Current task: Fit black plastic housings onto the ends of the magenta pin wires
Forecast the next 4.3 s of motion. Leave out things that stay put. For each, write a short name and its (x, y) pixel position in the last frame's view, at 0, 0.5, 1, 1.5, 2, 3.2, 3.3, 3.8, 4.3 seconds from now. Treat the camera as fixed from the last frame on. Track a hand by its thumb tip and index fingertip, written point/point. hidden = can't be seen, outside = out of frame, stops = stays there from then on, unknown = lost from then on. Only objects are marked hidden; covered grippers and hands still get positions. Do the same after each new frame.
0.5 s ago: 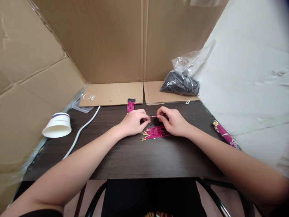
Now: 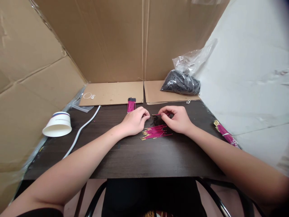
left hand: (147, 117)/(148, 119) (147, 117)/(148, 119) (150, 117)/(150, 119) (150, 115)/(150, 118) (151, 115)/(150, 118) (154, 117)/(153, 117) stops

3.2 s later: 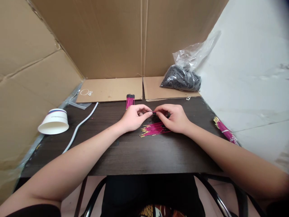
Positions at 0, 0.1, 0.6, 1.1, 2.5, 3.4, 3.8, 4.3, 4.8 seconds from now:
magenta pin wire: (154, 113) (155, 113) (154, 113) (155, 112) (136, 100) (132, 102) hidden hidden hidden
black plastic housing: (152, 112) (152, 112) (153, 112) (153, 112) (136, 93) hidden hidden hidden hidden
left hand: (153, 114)/(152, 114) (153, 114)/(152, 114) (153, 114)/(152, 114) (153, 115)/(152, 113) (136, 107)/(135, 110) (133, 106)/(131, 108) (149, 116)/(152, 115) (152, 122)/(154, 122) (150, 119)/(151, 122)
right hand: (158, 113)/(155, 114) (158, 113)/(155, 114) (158, 112)/(155, 114) (158, 112)/(155, 114) (157, 116)/(155, 113) (153, 125)/(152, 126) (156, 122)/(155, 125) (160, 108)/(160, 110) (157, 110)/(158, 112)

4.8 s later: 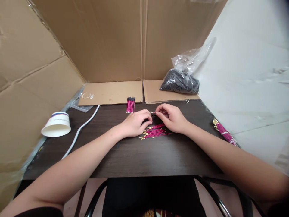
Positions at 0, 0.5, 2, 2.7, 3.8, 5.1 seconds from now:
magenta pin wire: (154, 113) (155, 113) (154, 115) (155, 115) (132, 101) hidden
black plastic housing: hidden (149, 112) (151, 115) (151, 113) (133, 94) hidden
left hand: (151, 122)/(151, 124) (148, 112)/(147, 115) (150, 115)/(149, 117) (149, 115)/(149, 113) (133, 108)/(131, 111) (142, 110)/(142, 111)
right hand: (157, 113)/(158, 115) (160, 113)/(161, 116) (157, 115)/(158, 117) (158, 112)/(158, 114) (155, 121)/(155, 122) (159, 112)/(157, 113)

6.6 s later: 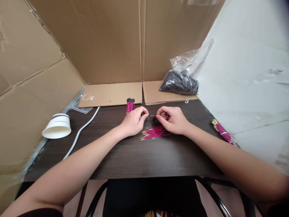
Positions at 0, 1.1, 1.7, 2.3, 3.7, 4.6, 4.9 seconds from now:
magenta pin wire: (154, 116) (154, 115) (154, 116) (153, 116) (132, 102) (131, 106) hidden
black plastic housing: (149, 115) (150, 115) (151, 116) (151, 116) (132, 96) hidden hidden
left hand: (146, 115)/(147, 117) (148, 115)/(148, 117) (149, 116)/(149, 118) (149, 116)/(149, 118) (134, 108)/(133, 113) (132, 110)/(129, 115) (141, 112)/(141, 113)
right hand: (158, 117)/(159, 119) (156, 115)/(157, 118) (156, 116)/(157, 119) (155, 116)/(156, 119) (156, 117)/(156, 117) (152, 129)/(153, 131) (161, 111)/(161, 114)

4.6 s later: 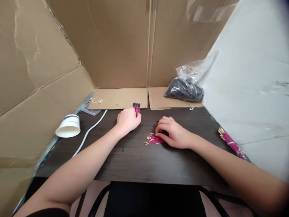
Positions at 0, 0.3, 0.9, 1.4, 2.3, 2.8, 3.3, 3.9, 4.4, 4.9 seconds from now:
magenta pin wire: hidden (165, 115) (163, 121) (160, 118) (161, 117) (159, 119) (159, 120) (158, 121) (159, 121) (160, 117)
left hand: (137, 114)/(135, 119) (147, 117)/(147, 118) (155, 126)/(159, 123) (152, 124)/(153, 125) (150, 119)/(151, 120) (152, 119)/(152, 121) (152, 120)/(152, 122) (153, 120)/(152, 122) (152, 120)/(152, 122) (153, 122)/(153, 122)
right hand: (157, 133)/(158, 136) (166, 117)/(166, 119) (168, 123)/(166, 123) (163, 119)/(161, 120) (166, 116)/(164, 117) (164, 118)/(163, 119) (163, 119)/(161, 120) (163, 120)/(161, 121) (162, 122)/(161, 123) (161, 118)/(162, 121)

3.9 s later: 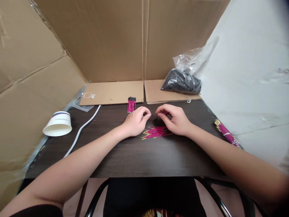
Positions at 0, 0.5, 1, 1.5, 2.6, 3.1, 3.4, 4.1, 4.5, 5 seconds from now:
magenta pin wire: (155, 115) (155, 116) (157, 111) (157, 114) (132, 104) (132, 105) hidden hidden hidden hidden
black plastic housing: (151, 115) (151, 115) (153, 109) (159, 108) hidden hidden hidden hidden hidden hidden
magenta pin wire: hidden hidden hidden hidden hidden hidden (157, 110) (157, 116) stops
left hand: (149, 115)/(149, 117) (148, 114)/(148, 117) (150, 116)/(150, 116) (156, 123)/(154, 123) (132, 108)/(131, 113) (133, 107)/(130, 112) (151, 117)/(152, 116) (152, 121)/(154, 121) (150, 120)/(150, 121) (149, 116)/(149, 119)
right hand: (159, 114)/(157, 115) (158, 116)/(157, 117) (158, 112)/(158, 115) (157, 112)/(156, 115) (155, 129)/(155, 132) (155, 129)/(156, 132) (163, 111)/(162, 113) (162, 115)/(160, 117) stops

